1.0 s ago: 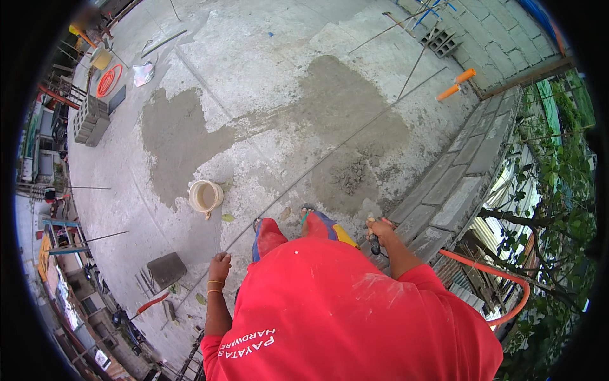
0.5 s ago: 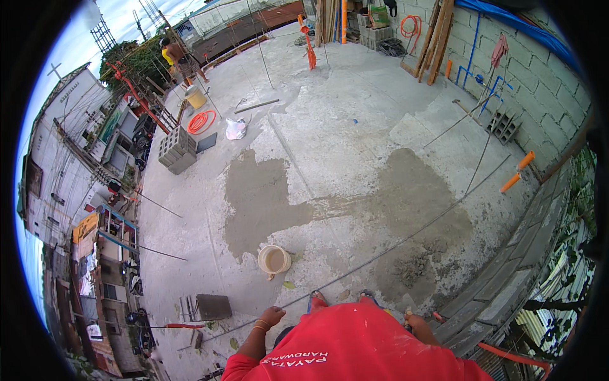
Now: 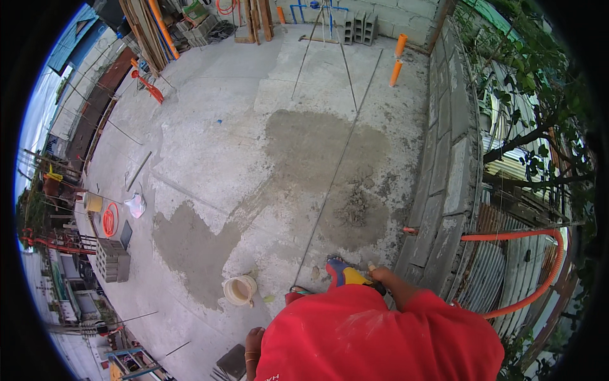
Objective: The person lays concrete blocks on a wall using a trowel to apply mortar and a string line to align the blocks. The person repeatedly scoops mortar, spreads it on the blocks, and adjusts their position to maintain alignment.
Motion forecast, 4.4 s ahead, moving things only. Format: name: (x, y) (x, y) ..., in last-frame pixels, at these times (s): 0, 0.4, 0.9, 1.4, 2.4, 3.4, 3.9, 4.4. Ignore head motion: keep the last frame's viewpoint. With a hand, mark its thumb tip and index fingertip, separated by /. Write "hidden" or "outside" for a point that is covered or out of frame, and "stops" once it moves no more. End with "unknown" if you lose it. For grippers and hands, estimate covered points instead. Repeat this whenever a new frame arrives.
wooden-handled masonry trowel: (376, 281) (377, 272) (374, 278) (353, 226) (348, 235) (348, 235) (348, 235) hidden
left hand: (263, 329)/(261, 327) (258, 317)/(259, 317) (256, 334)/(257, 334) (258, 331)/(257, 329) (242, 313)/(243, 312) (253, 301)/(252, 301) (259, 319)/(259, 319) (269, 361)/(272, 360)
right hand: (365, 273)/(373, 275) (366, 263)/(372, 267) (365, 266)/(368, 270) (353, 259)/(354, 264) (442, 276)/(455, 269) (460, 271)/(459, 275) (382, 258)/(387, 258) (285, 284)/(291, 285)

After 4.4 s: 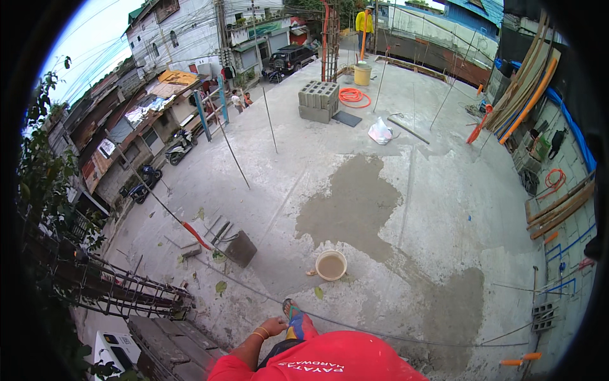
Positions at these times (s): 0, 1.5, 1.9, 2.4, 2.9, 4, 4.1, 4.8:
left hand: (288, 325)/(285, 324) (247, 148)/(246, 153) (252, 115)/(251, 118) (244, 104)/(243, 108) (220, 112)/(218, 116) (240, 86)/(239, 88) (244, 82)/(243, 85) (278, 58)/(277, 60)
right hand: (389, 344)/(386, 348) (315, 151)/(315, 156) (295, 127)/(297, 132) (293, 106)/(294, 108) (269, 98)/(270, 100) (276, 59)/(277, 61) (279, 58)/(279, 59) (306, 57)/(306, 59)

